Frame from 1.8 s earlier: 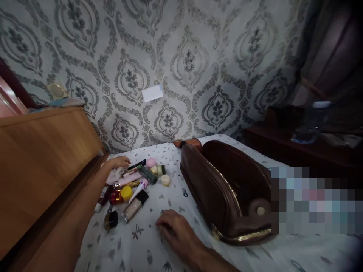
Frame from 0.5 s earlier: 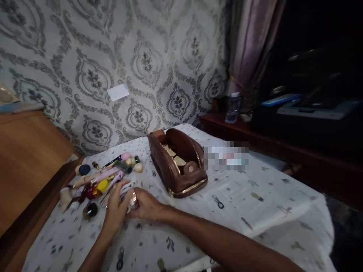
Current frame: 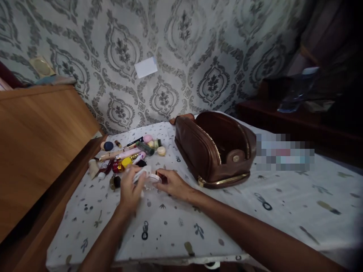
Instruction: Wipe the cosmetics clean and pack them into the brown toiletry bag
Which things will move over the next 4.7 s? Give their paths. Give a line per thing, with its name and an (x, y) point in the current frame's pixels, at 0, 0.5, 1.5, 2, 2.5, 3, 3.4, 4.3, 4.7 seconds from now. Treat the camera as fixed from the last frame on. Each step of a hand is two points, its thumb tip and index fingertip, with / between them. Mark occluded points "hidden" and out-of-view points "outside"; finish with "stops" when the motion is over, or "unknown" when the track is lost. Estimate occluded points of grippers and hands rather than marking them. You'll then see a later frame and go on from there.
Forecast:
white wet wipe: (141, 176) (139, 176) (145, 179) (147, 176) (151, 180) (149, 174) (152, 176) (154, 178) (150, 175)
round pink jar with rose-gold band: (155, 178) (153, 181) (161, 178) (161, 173) (164, 172) (162, 171) (164, 170) (167, 168) (162, 168)
left hand: (143, 171)/(144, 173) (143, 171)/(143, 175) (149, 178)/(152, 175) (149, 178)/(154, 169) (153, 179)/(158, 173) (151, 179)/(157, 169) (151, 176)/(154, 164) (153, 178)/(156, 165) (149, 177)/(152, 163)
right hand: (154, 185)/(159, 183) (153, 185)/(155, 183) (158, 182)/(157, 176) (159, 177)/(156, 170) (162, 176)/(162, 171) (160, 177)/(159, 173) (160, 168)/(160, 165) (163, 162)/(163, 162) (162, 160)/(158, 162)

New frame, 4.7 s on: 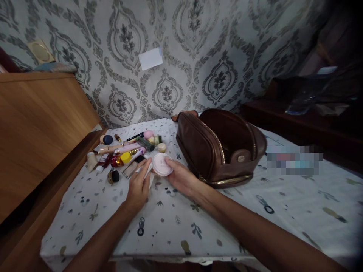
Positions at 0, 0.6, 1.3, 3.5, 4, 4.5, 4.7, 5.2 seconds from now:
white wet wipe: (149, 171) (152, 163) (142, 168) hidden hidden (153, 168) (156, 172) (157, 174)
round pink jar with rose-gold band: (162, 165) (162, 163) (151, 174) hidden hidden (161, 174) (164, 172) (163, 159)
left hand: (148, 173)/(152, 159) (152, 177)/(156, 160) (159, 182)/(151, 158) unknown
right hand: (163, 156)/(158, 159) (161, 160)/(161, 158) (149, 170)/(150, 172) unknown

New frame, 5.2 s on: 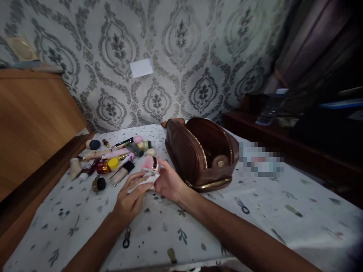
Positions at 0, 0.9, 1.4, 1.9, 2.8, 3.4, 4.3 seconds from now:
white wet wipe: (145, 180) (140, 181) (131, 171) (126, 170) (140, 170) (135, 175) (135, 180)
round pink jar with rose-gold band: (151, 165) (149, 165) (143, 171) (141, 173) (151, 172) (146, 177) (149, 171)
left hand: (143, 188)/(155, 185) (139, 179)/(143, 168) (140, 183)/(138, 163) (145, 184)/(136, 162) (135, 187)/(146, 170) (148, 184)/(141, 165) (145, 179)/(141, 172)
right hand: (156, 159)/(148, 167) (150, 164)/(150, 158) (142, 172)/(144, 163) (139, 183)/(145, 157) (142, 182)/(146, 161) (145, 186)/(142, 166) (146, 180)/(147, 157)

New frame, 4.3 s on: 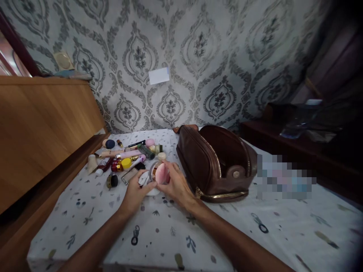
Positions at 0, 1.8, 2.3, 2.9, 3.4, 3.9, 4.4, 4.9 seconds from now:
white wet wipe: (147, 181) (150, 172) (147, 180) (150, 184) (157, 182) stops
round pink jar with rose-gold band: (161, 174) (160, 178) (159, 182) (161, 181) (179, 164) (215, 123) (206, 140) (206, 140)
left hand: (156, 180)/(153, 174) (151, 178)/(148, 163) (151, 179)/(152, 170) (156, 180)/(153, 175) (165, 174)/(164, 173) stops
right hand: (157, 182)/(160, 160) (150, 192)/(156, 172) (151, 198)/(154, 174) (160, 195)/(158, 170) (172, 182)/(177, 152) (216, 134)/(208, 116) (206, 137)/(201, 134) (204, 142)/(201, 139)

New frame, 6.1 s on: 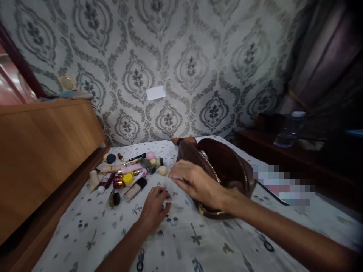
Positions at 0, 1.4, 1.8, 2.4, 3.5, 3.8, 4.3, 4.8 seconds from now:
white wet wipe: (167, 200) (95, 182) hidden hidden (130, 224) (134, 202) (131, 216) (133, 207)
left hand: (168, 203)/(172, 199) (104, 166)/(102, 164) unknown
right hand: (173, 177)/(169, 184) (160, 195)/(155, 197) (160, 196)/(155, 197) (161, 197)/(156, 197) (155, 221)/(150, 189) stops

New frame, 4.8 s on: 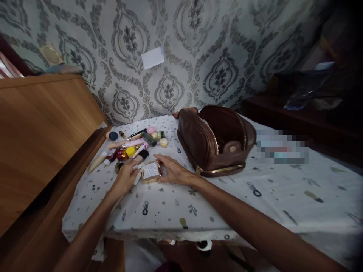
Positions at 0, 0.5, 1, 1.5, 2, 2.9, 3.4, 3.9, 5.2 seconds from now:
white wet wipe: (137, 172) (147, 159) (156, 165) (159, 176) (142, 184) (139, 168) (139, 168) (144, 181) (153, 170)
square gold case with white label: (150, 172) (152, 171) (156, 172) (161, 169) (151, 170) (150, 172) (150, 172) (151, 171) (155, 170)
left hand: (139, 169)/(142, 166) (147, 161)/(152, 161) (155, 163)/(162, 162) (155, 177)/(165, 180) (141, 187)/(150, 184) (140, 169)/(146, 166) (142, 168)/(145, 166) (145, 179)/(150, 180) (150, 175)/(156, 174)
right hand: (158, 182)/(152, 155) (158, 182)/(155, 149) (157, 182)/(157, 146) (157, 183)/(156, 147) (158, 183)/(152, 157) (158, 183)/(151, 157) (158, 182)/(151, 158) (158, 182)/(151, 157) (158, 182)/(152, 155)

